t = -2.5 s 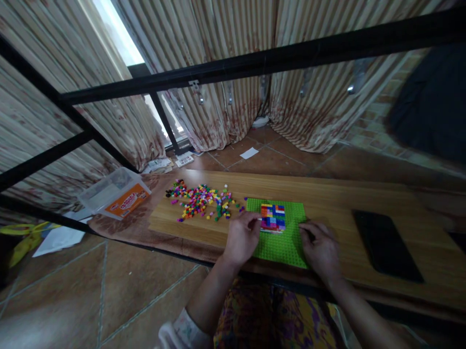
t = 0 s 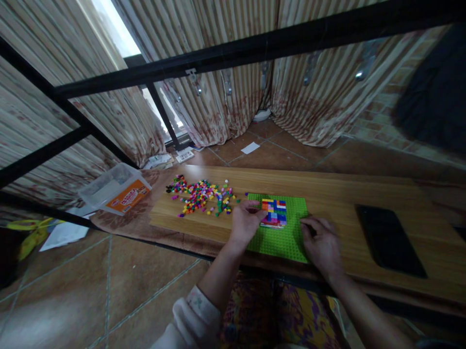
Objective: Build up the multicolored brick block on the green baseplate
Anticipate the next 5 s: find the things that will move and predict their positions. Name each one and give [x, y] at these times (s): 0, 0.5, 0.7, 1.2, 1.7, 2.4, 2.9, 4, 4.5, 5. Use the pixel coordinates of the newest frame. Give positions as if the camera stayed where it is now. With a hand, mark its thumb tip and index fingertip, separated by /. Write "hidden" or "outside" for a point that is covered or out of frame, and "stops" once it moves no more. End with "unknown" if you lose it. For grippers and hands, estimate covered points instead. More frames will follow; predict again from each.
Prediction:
small yellow brick: hidden hidden hidden hidden hidden [246, 214] [261, 218] [265, 216] stops
left hand: [267, 213]/[261, 205] [251, 213]/[248, 210] [223, 210]/[223, 208] [207, 202]/[210, 198] [211, 202]/[215, 198] [246, 217]/[247, 214] [261, 222]/[267, 220] [263, 221]/[267, 219] [263, 219]/[267, 220] [265, 215]/[267, 218]

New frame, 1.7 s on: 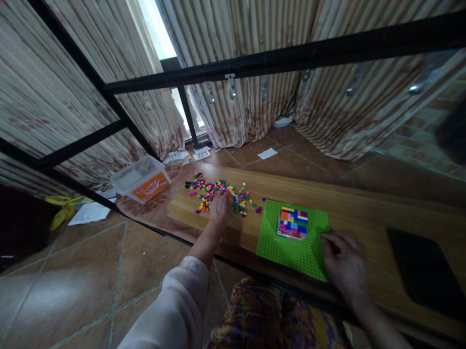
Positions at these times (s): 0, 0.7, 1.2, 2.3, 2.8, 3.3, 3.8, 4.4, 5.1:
small yellow brick: hidden [264, 219] [280, 225] [284, 224] [284, 223] [285, 224] hidden hidden hidden
left hand: [227, 202]/[231, 199] [263, 221]/[265, 219] [280, 229]/[287, 228] [281, 229]/[286, 227] [283, 227]/[286, 228] [284, 223]/[286, 226] [283, 224]/[286, 228] [230, 224]/[232, 222] [227, 212]/[230, 208]

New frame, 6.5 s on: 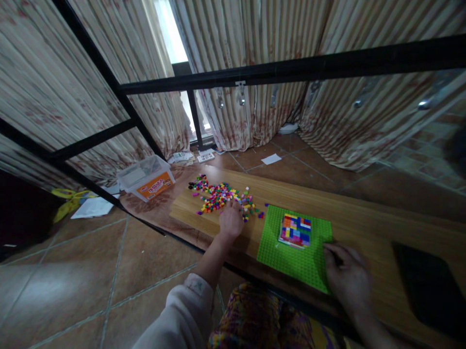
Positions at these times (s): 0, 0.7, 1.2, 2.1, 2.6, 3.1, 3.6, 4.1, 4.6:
left hand: [240, 211]/[241, 210] [277, 228]/[280, 226] [280, 230]/[288, 226] [284, 226]/[284, 224] [283, 226]/[285, 223] [285, 230]/[284, 227] [251, 233]/[249, 229] [230, 233]/[234, 229] [220, 216]/[222, 211]

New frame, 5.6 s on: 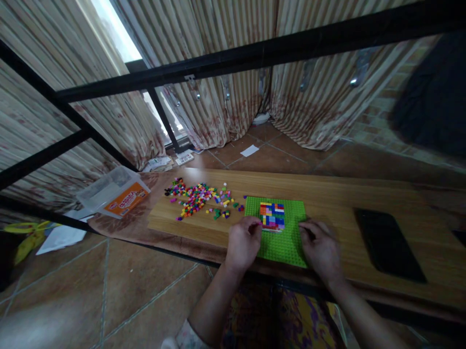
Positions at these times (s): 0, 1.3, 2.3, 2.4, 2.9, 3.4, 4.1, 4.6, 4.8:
left hand: [259, 226]/[264, 228] [260, 220]/[258, 220] [262, 221]/[261, 223] [262, 221]/[260, 223] [263, 221]/[259, 220] [242, 225]/[245, 228] [204, 205]/[208, 201] [211, 192]/[215, 190] [211, 192]/[213, 192]

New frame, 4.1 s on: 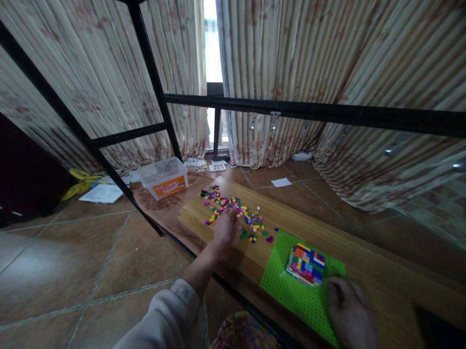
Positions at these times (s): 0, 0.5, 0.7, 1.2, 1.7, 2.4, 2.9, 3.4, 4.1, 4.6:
small yellow brick: hidden hidden hidden [275, 245] [294, 256] [325, 273] [317, 265] stops
left hand: [236, 218]/[240, 216] [244, 208]/[247, 208] [244, 208]/[245, 209] [278, 242]/[273, 243] [334, 309]/[319, 301] [290, 264]/[285, 253] [292, 267]/[290, 258] [290, 269]/[290, 260] [256, 228]/[257, 223] [253, 226]/[255, 224]
right hand: [331, 288]/[328, 284] [329, 285]/[327, 283] [330, 284]/[326, 282] [335, 282]/[327, 278] [332, 316]/[318, 297] [331, 277]/[322, 273] [319, 268]/[317, 265] [317, 267]/[318, 267] [334, 286]/[332, 282] [339, 295]/[335, 290]

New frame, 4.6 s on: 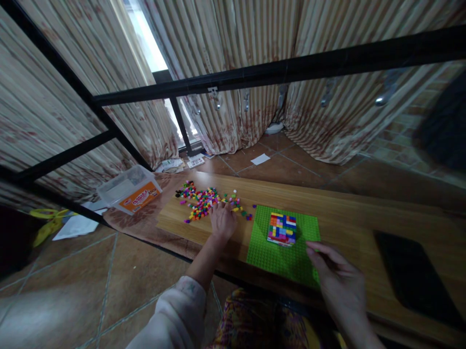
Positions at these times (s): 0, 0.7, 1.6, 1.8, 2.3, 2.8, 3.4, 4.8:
small yellow brick: hidden [287, 269] [297, 240] [291, 237] [288, 236] [289, 235] [291, 235] hidden
left hand: [231, 212]/[234, 209] [289, 273]/[290, 277] [283, 251]/[282, 251] [280, 250]/[280, 248] [281, 250]/[283, 248] [280, 250]/[283, 249] [283, 254]/[289, 237] [212, 220]/[214, 222]
right hand: [309, 249]/[307, 246] [286, 278]/[282, 262] [298, 245]/[295, 237] [293, 242]/[289, 234] [289, 242]/[288, 231] [294, 245]/[289, 237] [294, 244]/[290, 239] [237, 245]/[233, 243]

